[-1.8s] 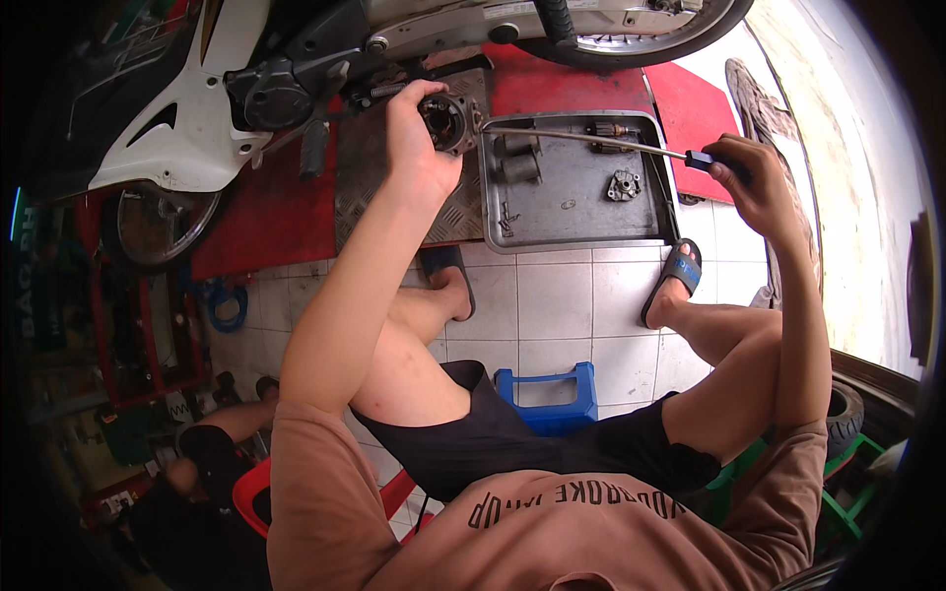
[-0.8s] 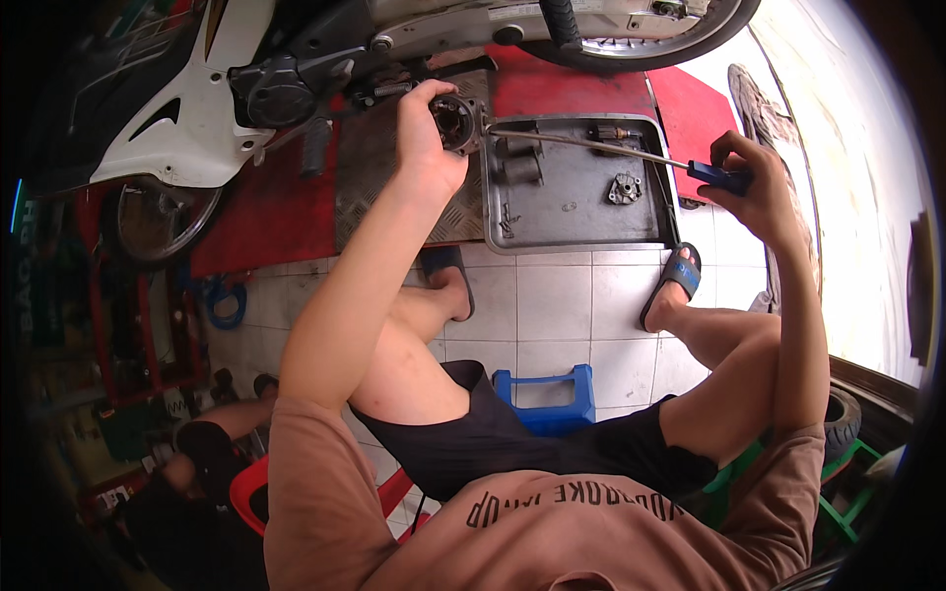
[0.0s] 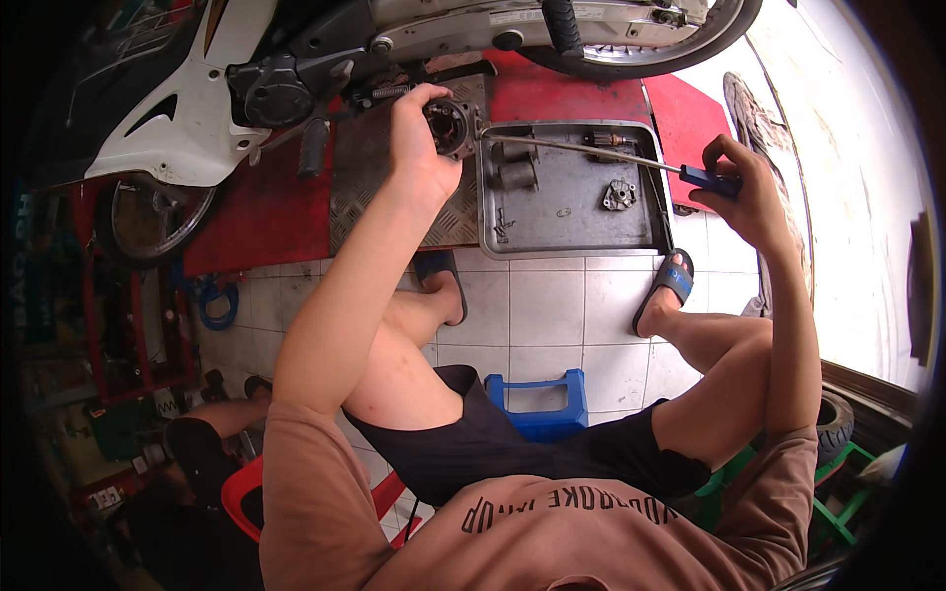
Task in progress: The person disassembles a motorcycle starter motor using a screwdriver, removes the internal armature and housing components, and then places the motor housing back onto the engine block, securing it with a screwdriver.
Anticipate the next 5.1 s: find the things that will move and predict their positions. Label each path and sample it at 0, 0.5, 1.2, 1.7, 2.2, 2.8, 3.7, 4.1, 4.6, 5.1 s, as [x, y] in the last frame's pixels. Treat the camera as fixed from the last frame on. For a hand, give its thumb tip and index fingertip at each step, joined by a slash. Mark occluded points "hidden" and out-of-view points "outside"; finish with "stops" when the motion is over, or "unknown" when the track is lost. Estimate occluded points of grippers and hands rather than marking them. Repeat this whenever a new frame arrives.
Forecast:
long blue-handled screwdriver: [646, 161] [647, 158] [652, 163] [655, 161] [684, 177] [692, 181] [683, 194] [680, 195] [684, 193] [703, 167]
starter motor end cap with brush holder: [449, 127] [451, 128] [448, 130] [450, 130] [425, 118] [497, 141] [523, 155] stops
left hand: [441, 88]/[445, 93] [438, 88]/[443, 94] [437, 88]/[444, 93] [437, 89]/[444, 95] [425, 86]/[436, 90] [500, 103]/[506, 117] [519, 119]/[527, 121] stops
right hand: [696, 192]/[709, 167] [702, 187]/[714, 170] [698, 191]/[709, 160] [701, 186]/[712, 160] [708, 187]/[713, 174] [711, 183]/[704, 177] [707, 197]/[697, 190] [703, 199]/[696, 191] [702, 191]/[703, 192] [703, 147]/[710, 143]

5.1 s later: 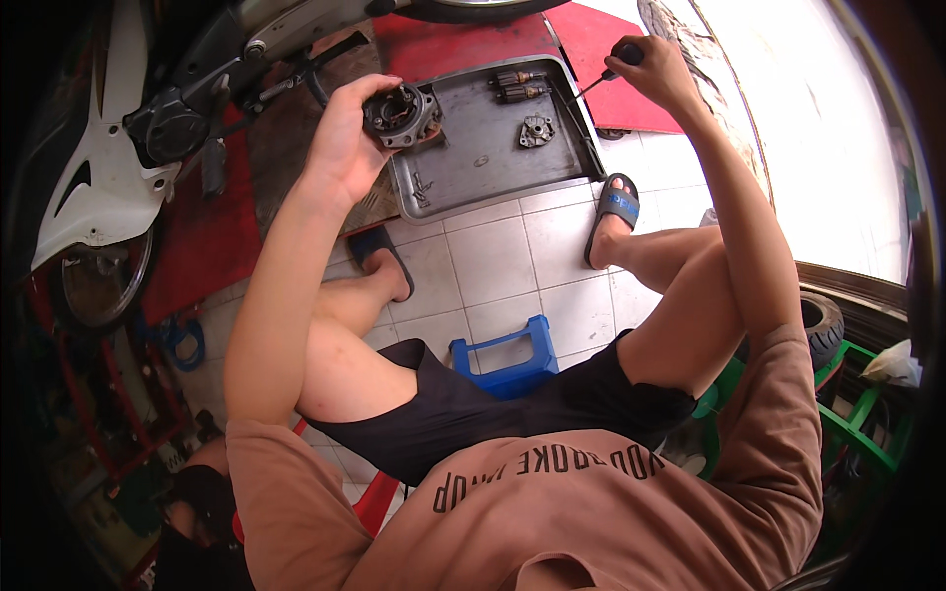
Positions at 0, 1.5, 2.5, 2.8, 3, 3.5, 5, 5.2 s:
long blue-handled screwdriver: [603, 77] [574, 140] [577, 155] stops
starter motor end cap with brush holder: [402, 115] [406, 112] [428, 96] [446, 104] [454, 99] [459, 100] [626, 52] [623, 51]
left hand: [387, 77]/[402, 84] [392, 77]/[408, 81] [424, 65]/[432, 69] [426, 57]/[463, 76] [426, 52]/[470, 74] [415, 52]/[472, 67] [511, 113]/[508, 92] [503, 110]/[501, 94]
right hand: [609, 62]/[618, 57] [585, 175]/[581, 167] [527, 116]/[509, 75] [486, 126]/[479, 59] [476, 132]/[475, 55] [450, 111]/[466, 65] [636, 29]/[619, 46] [635, 27]/[609, 44]

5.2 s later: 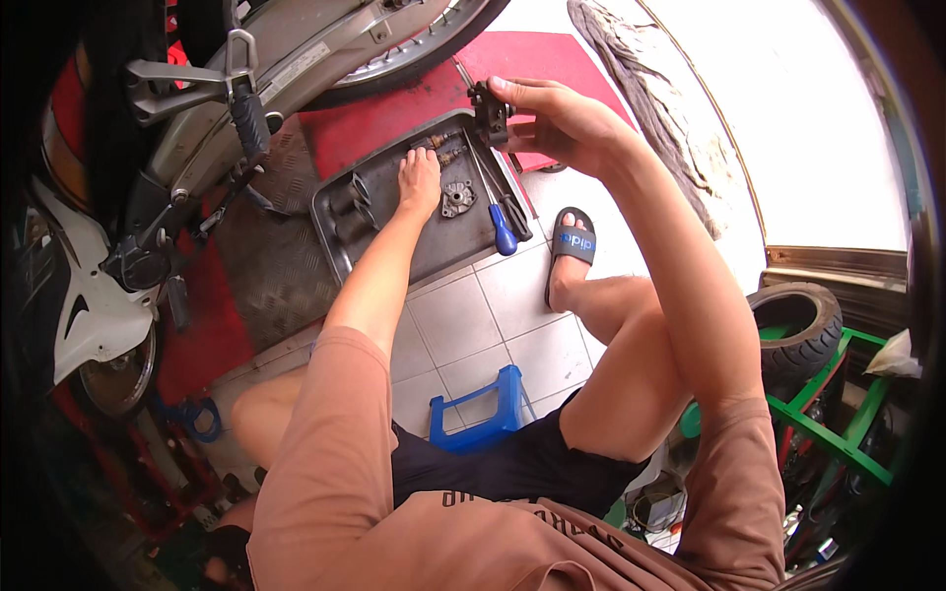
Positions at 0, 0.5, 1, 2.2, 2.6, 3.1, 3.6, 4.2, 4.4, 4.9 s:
starter motor end cap with brush holder: [489, 114] [459, 113] [381, 204] [380, 213] [374, 222] [372, 224] [370, 244] [378, 251] [376, 257] [374, 273]
copper-wound motor armature: [436, 160] [344, 179] [277, 332] [249, 365] [253, 363] [256, 369] [263, 366] [270, 363] [272, 360] [288, 354]
left hand: [434, 173]/[428, 157] [365, 193]/[371, 170] [339, 328]/[330, 279] [306, 332]/[330, 303] [305, 325]/[337, 304] [308, 330]/[343, 310] [319, 329]/[347, 312] [339, 333]/[346, 323] [342, 334]/[344, 319] [357, 337]/[342, 310]
right hand: [488, 83]/[479, 106] [565, 126]/[421, 49] [415, 248]/[357, 132] [383, 158]/[344, 180] [373, 176]/[340, 183] [369, 201]/[344, 177] [376, 235]/[341, 196] [382, 253]/[355, 198] [383, 278]/[356, 200] [378, 302]/[357, 211]

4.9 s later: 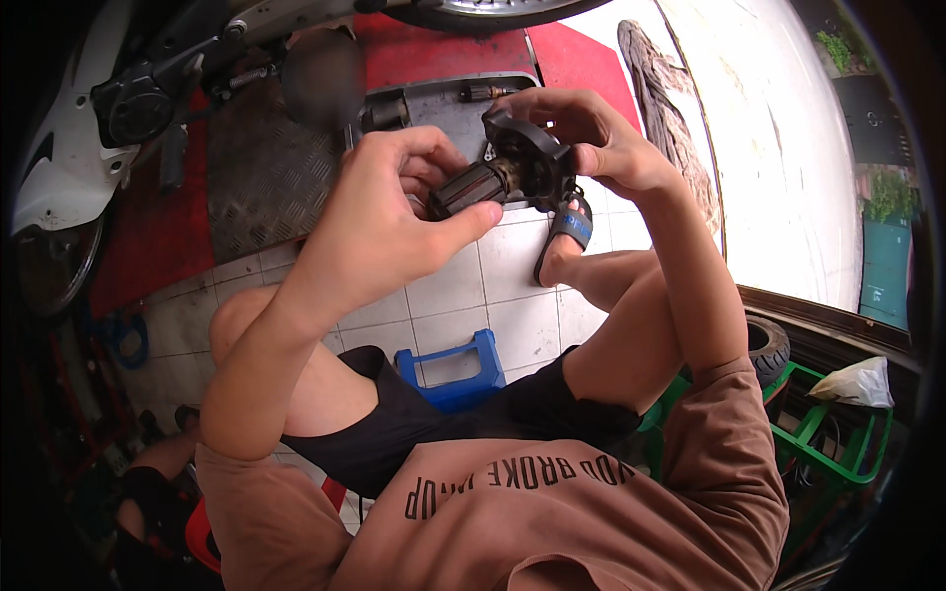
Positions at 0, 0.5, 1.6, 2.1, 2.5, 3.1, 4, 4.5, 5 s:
starter motor end cap with brush holder: [531, 157] [533, 161] [584, 157] [571, 164] [597, 145] [582, 156] [588, 155] [582, 157] [579, 160]
copper-wound motor armature: [473, 188] [458, 187] [518, 187] [498, 184] [446, 151] [473, 186] [482, 199] [484, 191] [487, 185]
left hand: [490, 216]/[468, 185] [463, 214]/[456, 164] [506, 215]/[522, 134] [498, 210]/[490, 135] [440, 184]/[434, 99] [461, 219]/[462, 122] [453, 235]/[475, 142] [460, 224]/[485, 133] [469, 213]/[490, 124]
right hand: [580, 173]/[500, 101] [549, 247]/[517, 93] [646, 220]/[561, 77] [633, 220]/[548, 81] [669, 173]/[552, 72] [664, 185]/[533, 80] [667, 192]/[543, 81] [653, 198]/[544, 81] [660, 204]/[537, 83]

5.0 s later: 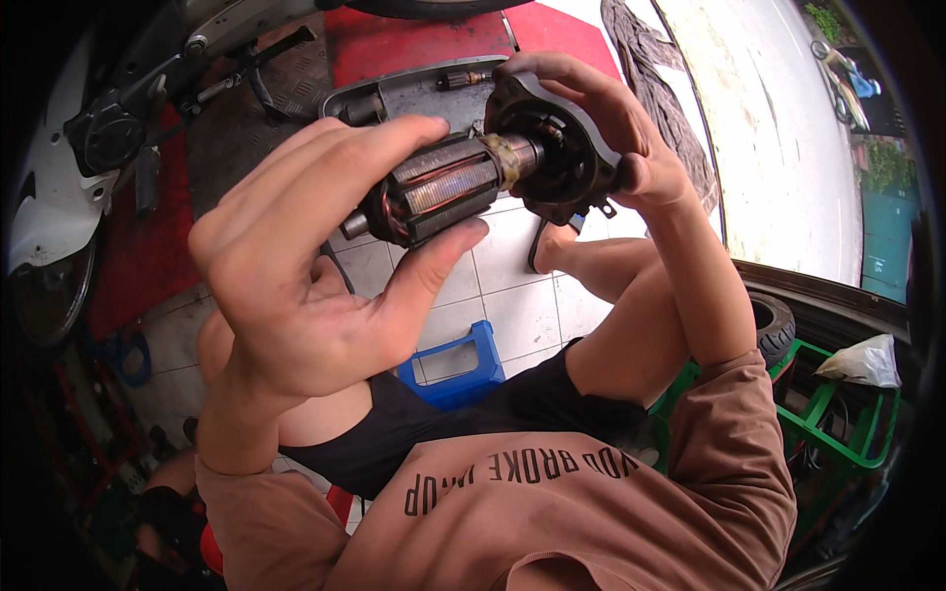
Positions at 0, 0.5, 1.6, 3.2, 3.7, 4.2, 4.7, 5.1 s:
starter motor end cap with brush holder: [553, 146] [528, 142] [508, 132] [556, 18] [537, 77] [508, 106] [502, 111] [491, 115]
copper-wound motor armature: [440, 188] [448, 172] [439, 123] outside [470, 47] [434, 97] [432, 108] [430, 114]
grey cylindrical motor housing: hidden hidden hidden [351, 118] [319, 89] [335, 115] [354, 126] [361, 132]
left hand: [426, 220]/[434, 118] [440, 200]/[444, 117] [444, 148]/[436, 70] [361, 147]/[345, 103] [308, 138]/[318, 75] [344, 169]/[334, 79] [361, 175]/[357, 90] [371, 177]/[364, 101]
right hand: [647, 193]/[503, 65] [597, 193]/[497, 60] [546, 91]/[473, 87] outside [576, 44]/[518, 51] [546, 72]/[482, 73] [526, 91]/[488, 79] [500, 109]/[490, 77]

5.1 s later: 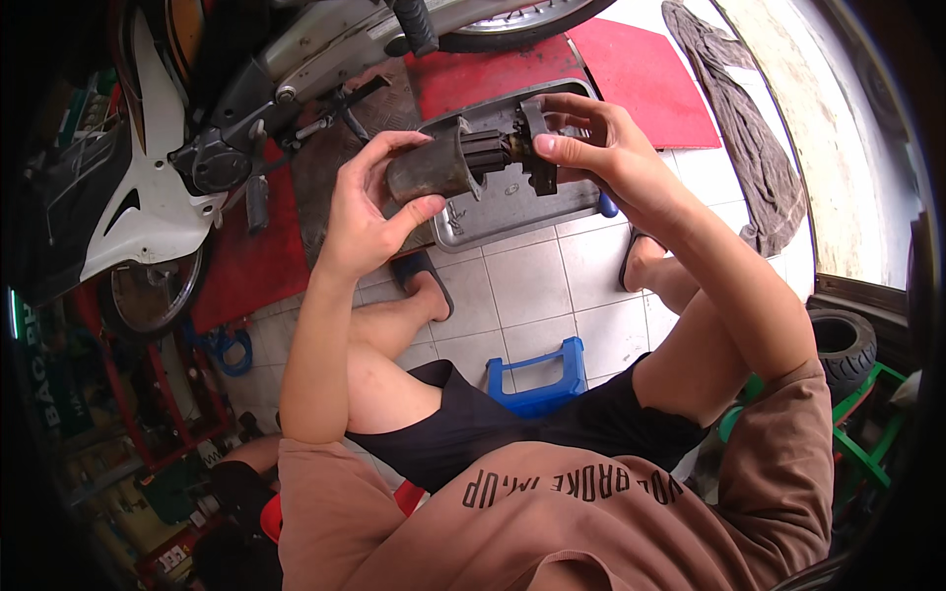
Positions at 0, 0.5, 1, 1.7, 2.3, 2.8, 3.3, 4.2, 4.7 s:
starter motor end cap with brush holder: [537, 146] [515, 162] [515, 161] [532, 181] [548, 190] [552, 193] [551, 191] [505, 169] [496, 121]
grey cylindrical motor housing: [432, 168] [456, 172] [460, 174] [473, 194] [491, 214] [495, 217] [494, 213] [464, 177] [478, 155]
left hand: [443, 204]/[430, 143] [461, 202]/[450, 147] [469, 201]/[456, 147] [433, 218]/[473, 178] [443, 235]/[498, 201] [452, 236]/[506, 202] [458, 231]/[507, 199] [449, 204]/[477, 157] [400, 118]/[447, 126]
right hand: [533, 142]/[538, 109] [515, 185]/[516, 110] [518, 177]/[510, 116] [526, 125]/[486, 152] [514, 135]/[515, 201] [517, 141]/[522, 206] [520, 139]/[525, 202] [496, 133]/[489, 167] [493, 106]/[485, 124]

